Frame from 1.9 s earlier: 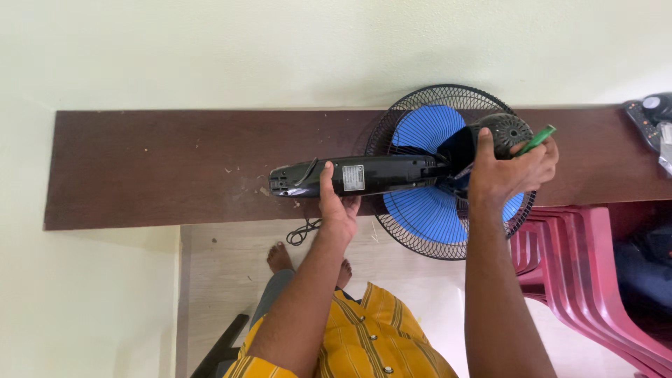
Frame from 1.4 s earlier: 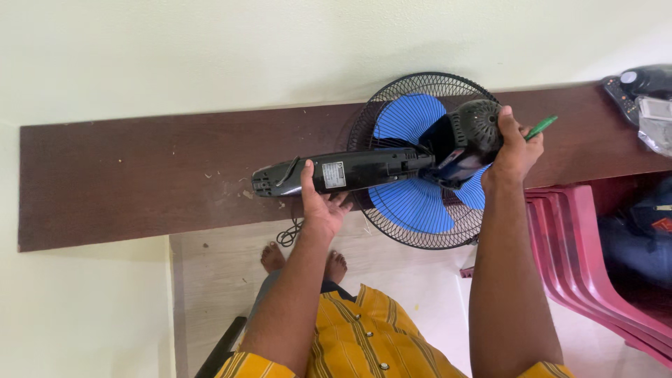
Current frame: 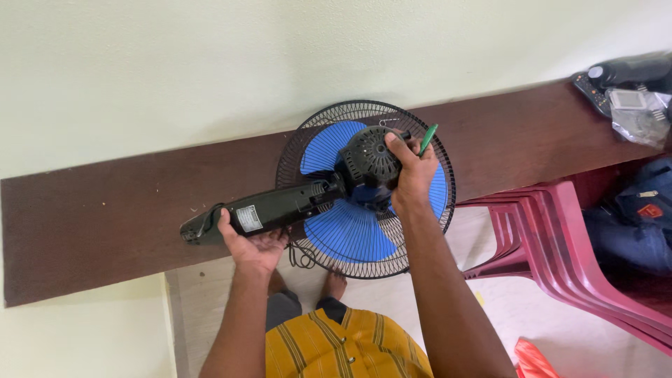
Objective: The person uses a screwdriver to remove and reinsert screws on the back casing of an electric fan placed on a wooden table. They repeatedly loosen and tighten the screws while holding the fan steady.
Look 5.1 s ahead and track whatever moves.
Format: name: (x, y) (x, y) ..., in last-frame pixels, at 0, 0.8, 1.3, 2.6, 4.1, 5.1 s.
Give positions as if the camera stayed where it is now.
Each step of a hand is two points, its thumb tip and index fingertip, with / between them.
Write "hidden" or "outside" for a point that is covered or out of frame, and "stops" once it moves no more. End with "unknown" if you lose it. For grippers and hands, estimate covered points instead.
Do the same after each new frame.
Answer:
black electric fan with blue blades: (342, 185) (347, 188) (352, 188) (347, 192) (349, 202) (312, 199)
green-handled screwdriver: (426, 141) (441, 147) (449, 135) (443, 150) hidden (407, 191)
left hand: (221, 213)/(261, 207) (224, 206)/(263, 201) (228, 211)/(259, 202) (221, 219)/(267, 219) (224, 185)/(261, 190) (178, 166)/(212, 171)
right hand: (391, 136)/(414, 146) (416, 138)/(430, 149) (425, 128)/(435, 137) (425, 144)/(414, 145) (448, 180)/(413, 166) (408, 191)/(383, 180)

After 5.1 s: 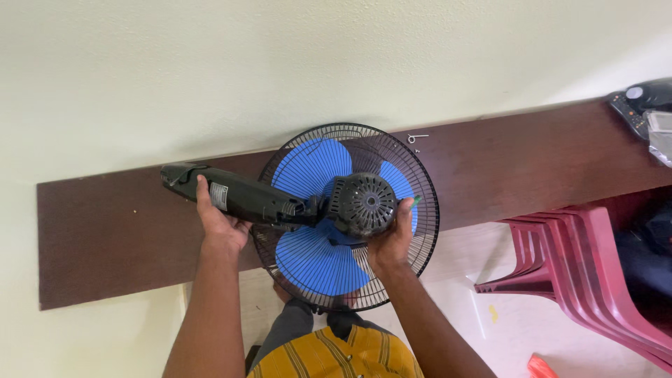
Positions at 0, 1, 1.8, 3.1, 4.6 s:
black electric fan with blue blades: (320, 210) (325, 206) (330, 210) stops
green-handled screwdriver: (415, 203) (413, 176) (414, 171) (417, 167) (405, 157)
left hand: (197, 180)/(230, 183) (216, 191)/(233, 192) (283, 219)/(297, 208) (364, 236)/(328, 216) (357, 244)/(328, 194)
right hand: (414, 202)/(392, 191) (400, 175)/(400, 179) (400, 171)/(401, 176) (405, 170)/(404, 172) (401, 166)/(398, 172)

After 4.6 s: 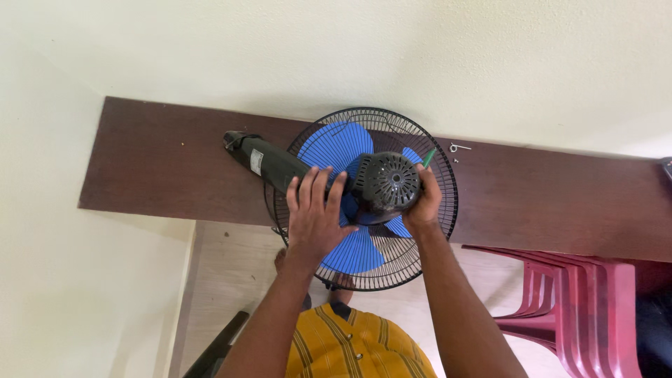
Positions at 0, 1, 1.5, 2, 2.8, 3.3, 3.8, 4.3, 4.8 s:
black electric fan with blue blades: (344, 191) (339, 193) (331, 195) (329, 195) (323, 200) (336, 199) (342, 196) (345, 206) (344, 203)
green-handled screwdriver: (427, 160) (427, 168) (423, 170) (426, 180) (420, 183) (420, 163) (418, 159) (404, 145) (389, 132)
left hand: (357, 231)/(341, 174) (296, 192)/(303, 169) (295, 196)/(300, 171) (294, 184)/(299, 165) (288, 191)/(295, 174) (306, 197)/(315, 172) (322, 212)/(309, 184) (334, 233)/(313, 210) (338, 239)/(315, 217)
right hand: (421, 167)/(417, 173) (416, 176)/(414, 182) (411, 179)/(405, 184) (415, 184)/(411, 190) (418, 186)/(405, 188) (418, 174)/(413, 175) (415, 169)/(414, 173) (403, 158)/(401, 160) (391, 141)/(385, 148)

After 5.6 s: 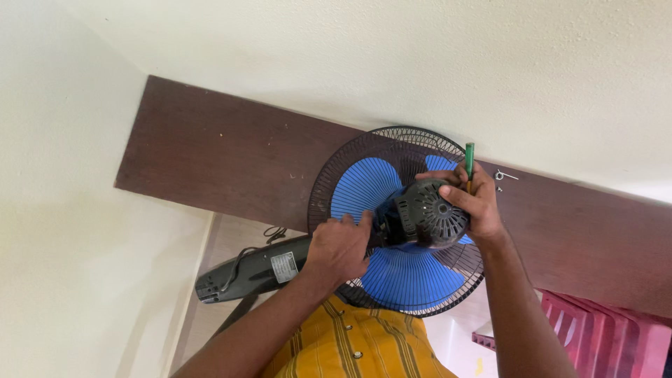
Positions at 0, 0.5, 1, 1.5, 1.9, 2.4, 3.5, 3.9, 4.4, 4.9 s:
black electric fan with blue blades: (379, 226) (384, 225) (382, 226) (382, 226) (385, 226) (390, 227) (372, 214) (365, 216) (369, 218) (374, 221)
green-handled screwdriver: (469, 165) (465, 166) (453, 173) (460, 175) (458, 174) (482, 196) (473, 206) (470, 206) (446, 183) (404, 162)
left hand: (365, 264)/(363, 213) (366, 263)/(375, 213) (356, 257)/(362, 207) (355, 254)/(354, 228) (358, 256)/(359, 226) (356, 250)/(362, 226) (337, 214)/(350, 197) (339, 226)/(360, 198) (352, 249)/(364, 179) (344, 168)/(330, 142)
right hand: (444, 189)/(460, 176) (439, 198)/(454, 177) (427, 211)/(448, 185) (430, 202)/(449, 189) (417, 206)/(439, 191) (435, 214)/(456, 207) (426, 197)/(456, 213) (432, 195)/(452, 217) (432, 175)/(424, 190) (393, 159)/(383, 164)

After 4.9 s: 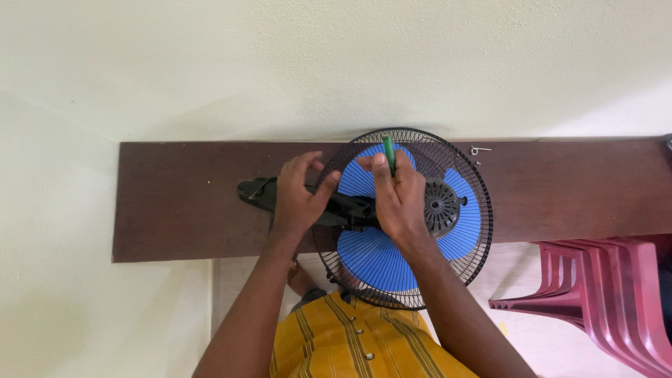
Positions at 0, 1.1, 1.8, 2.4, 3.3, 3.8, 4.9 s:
black electric fan with blue blades: (378, 215) (380, 215) (369, 211) (363, 214) (365, 213) stops
green-handled screwdriver: (391, 156) (310, 175) (282, 179) (263, 190) (271, 188) (259, 211) (253, 194)
left hand: (338, 176)/(318, 156) (269, 197)/(286, 210) (259, 202)/(272, 202) (255, 205)/(256, 206) (257, 199)/(267, 201) (258, 199)/(267, 199) (252, 202)/(259, 201)
right hand: (381, 156)/(372, 164) (304, 186)/(305, 185) (277, 185)/(276, 178) (263, 196)/(257, 192) (270, 191)/(264, 187) (264, 206)/(254, 202) (244, 199)/(251, 187)

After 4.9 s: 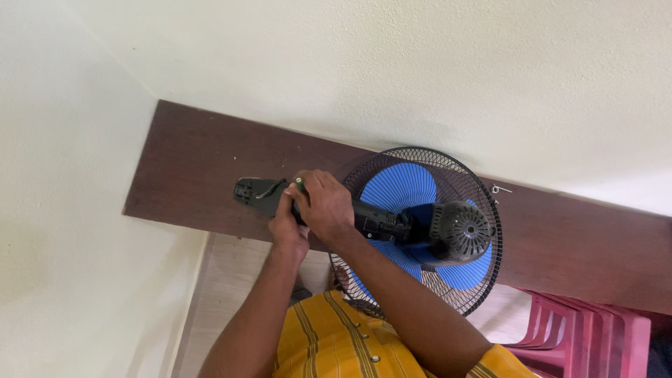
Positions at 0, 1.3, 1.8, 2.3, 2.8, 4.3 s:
black electric fan with blue blades: (405, 227) (407, 229) (404, 227) (410, 229) (411, 233) (391, 229)
green-handled screwdriver: (300, 185) (296, 210) (360, 200) (381, 208) (398, 203) (571, 219)
left hand: (289, 191)/(293, 191) (288, 192)/(301, 194) (295, 188)/(293, 192) (300, 185)/(303, 191) (320, 186)/(316, 193) (561, 186)/(547, 174)
right hand: (291, 188)/(301, 178) (296, 207)/(300, 199) (340, 188)/(339, 197) (373, 198)/(381, 202) (386, 188)/(393, 178) (587, 204)/(559, 197)

